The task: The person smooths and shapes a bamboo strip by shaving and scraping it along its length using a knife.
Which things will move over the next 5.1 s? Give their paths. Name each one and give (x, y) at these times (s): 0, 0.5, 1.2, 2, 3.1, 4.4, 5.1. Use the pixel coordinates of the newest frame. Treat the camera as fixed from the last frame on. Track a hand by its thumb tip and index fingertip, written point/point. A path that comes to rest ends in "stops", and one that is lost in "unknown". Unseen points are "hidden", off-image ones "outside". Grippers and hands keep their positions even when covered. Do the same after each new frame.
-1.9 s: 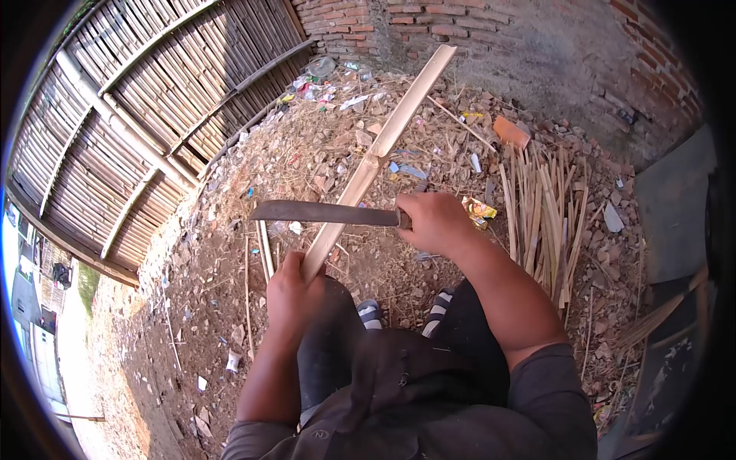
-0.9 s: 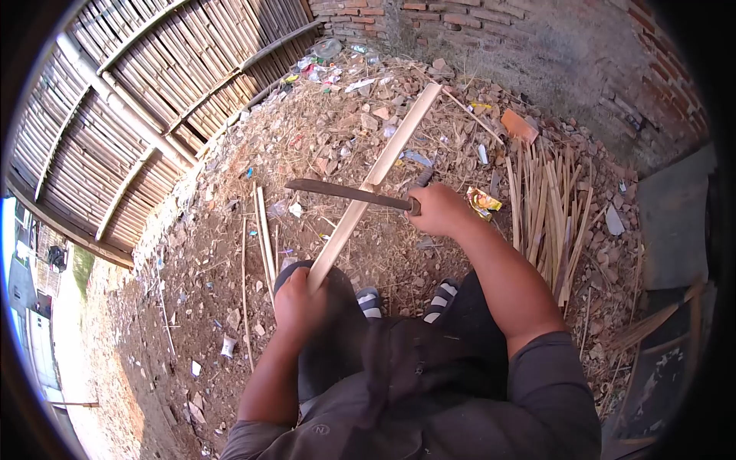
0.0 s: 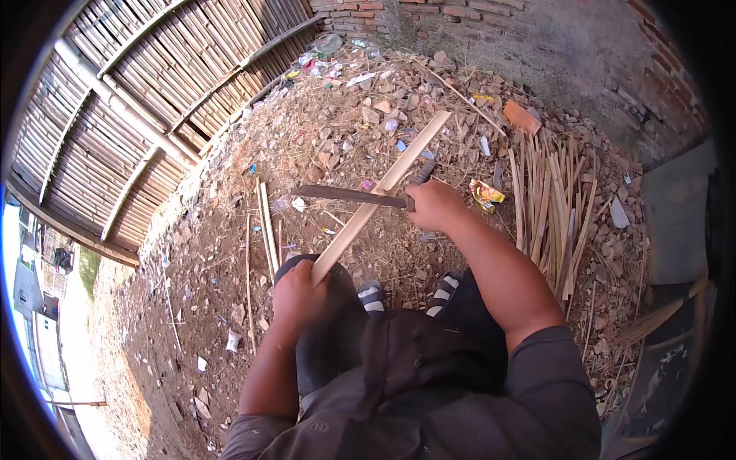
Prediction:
flat bamboo strip: (377, 195) (352, 211) (343, 226) (336, 224) (343, 222) (342, 219) (338, 219)
long knife with wooden handle: (365, 198) (348, 215) (341, 231) (340, 230) (338, 228) (344, 228) (332, 247)
left hand: (327, 275)/(313, 269) (311, 296)/(294, 295) (303, 305)/(278, 298) (299, 305)/(279, 314) (303, 310)/(283, 319) (302, 303)/(282, 312) (299, 302)/(282, 311)
right hand: (414, 213)/(416, 203) (400, 229)/(400, 220) (393, 239)/(392, 231) (393, 236)/(393, 227) (388, 233)/(387, 223) (393, 239)/(399, 225) (385, 247)/(383, 237)

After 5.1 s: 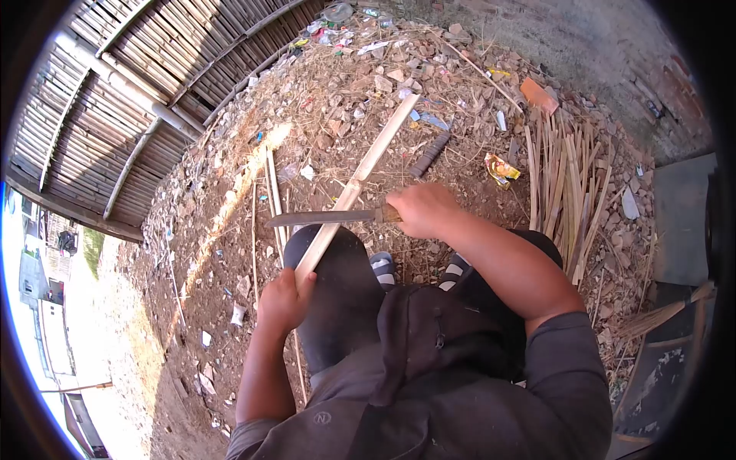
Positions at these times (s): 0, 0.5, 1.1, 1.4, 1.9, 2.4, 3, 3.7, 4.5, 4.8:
long knife with wooden handle: (347, 216) (350, 201) (348, 207) (357, 188) (359, 189) (405, 136) (356, 189) (371, 165) (358, 193) (341, 227)
right hand: (404, 218)/(401, 206) (412, 212)/(410, 202) (407, 214)/(406, 205) (417, 200)/(413, 191) (414, 201)/(413, 192) (438, 172)/(441, 162) (414, 203)/(406, 194) (425, 191)/(422, 183) (417, 200)/(414, 192) (406, 215)/(401, 207)

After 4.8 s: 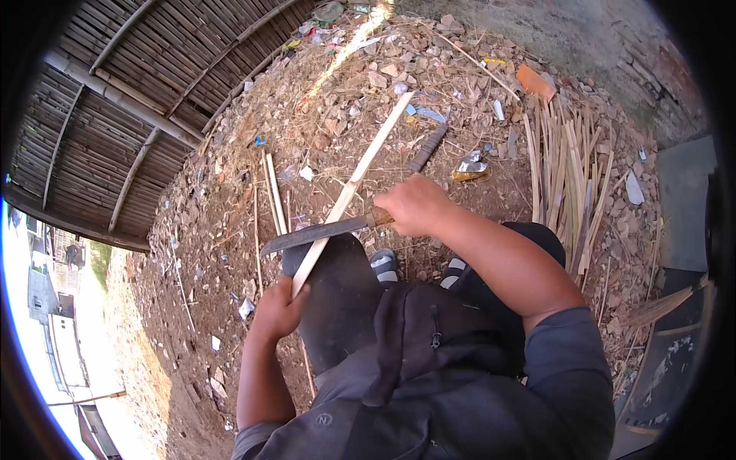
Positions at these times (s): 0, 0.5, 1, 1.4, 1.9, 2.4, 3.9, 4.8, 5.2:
flat bamboo strip: (348, 191) (348, 189) (347, 193) (349, 197) (347, 199) (345, 200) (346, 193) (352, 209) (350, 209)
long knife with wooden handle: (336, 228) (337, 227) (339, 228) (341, 220) (344, 207) (377, 165) (348, 193) (351, 211) (345, 215)
left hand: (306, 288)/(291, 293) (305, 287)/(292, 293) (301, 292)/(291, 304) (301, 298)/(293, 306) (304, 297)/(293, 305) (303, 297)/(292, 305) (307, 291)/(292, 298) (301, 314)/(291, 320) (299, 316)/(292, 318)
right hand: (401, 213)/(396, 205) (402, 211)/(397, 201) (398, 217)/(400, 205) (402, 217)/(401, 205) (408, 213)/(407, 207) (413, 191)/(412, 184) (410, 203)/(409, 195) (406, 216)/(409, 202) (403, 216)/(409, 202)

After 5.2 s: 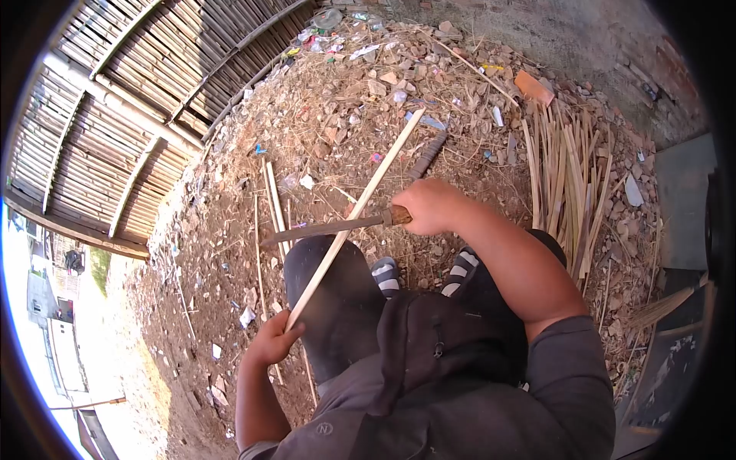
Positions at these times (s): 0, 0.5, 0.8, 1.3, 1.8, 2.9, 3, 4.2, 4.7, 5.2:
long knife with wooden handle: (347, 224) (357, 211) (371, 173) (352, 196) (354, 209) (385, 155) (381, 162) (380, 167) (427, 132) (367, 180)
left hand: (302, 326)/(295, 327) (302, 325)/(293, 327) (302, 325)/(291, 325) (304, 324)/(293, 325) (304, 320)/(290, 322) (302, 319)/(286, 322) (300, 320)/(285, 322) (299, 333)/(283, 335) (295, 336)/(283, 338) (296, 339)/(289, 340)
right hand: (405, 225)/(410, 211) (419, 219)/(416, 203) (425, 200)/(425, 186) (418, 215)/(417, 205) (416, 212)/(414, 199) (436, 188)/(436, 179) (433, 192)/(431, 183) (438, 196)/(438, 189) (451, 170)/(456, 161) (430, 199)/(429, 186)

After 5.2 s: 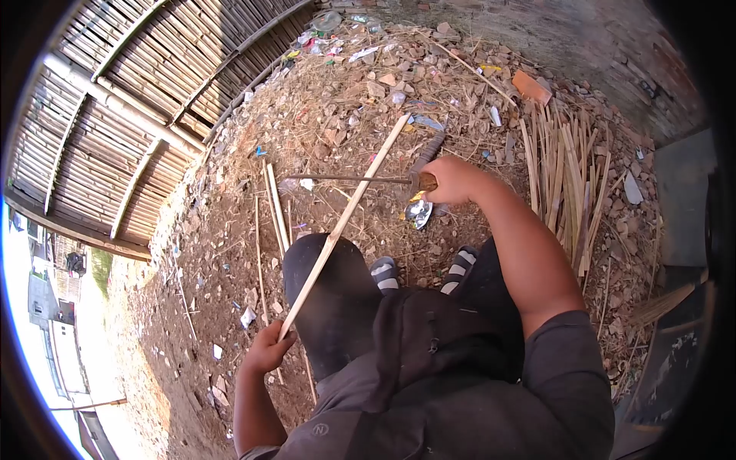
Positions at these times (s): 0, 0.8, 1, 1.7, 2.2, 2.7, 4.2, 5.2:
long knife with wooden handle: (365, 178) (367, 183) (370, 180) (363, 172) (374, 161) (377, 160) (380, 162) (384, 159)
left hand: (294, 336)/(288, 337) (294, 332)/(285, 331) (294, 327)/(284, 324) (299, 323)/(291, 329) stops

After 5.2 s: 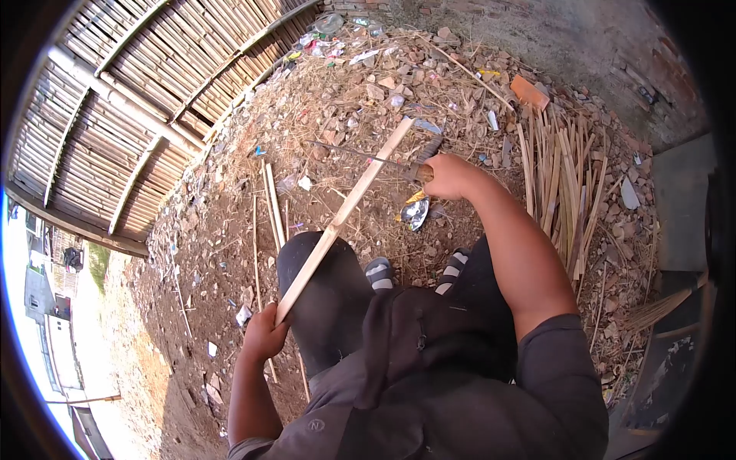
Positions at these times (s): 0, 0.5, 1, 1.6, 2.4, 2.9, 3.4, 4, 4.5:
long knife with wooden handle: (379, 159) (373, 163) (368, 166) (364, 171) (370, 166) (360, 179) (372, 166) stops

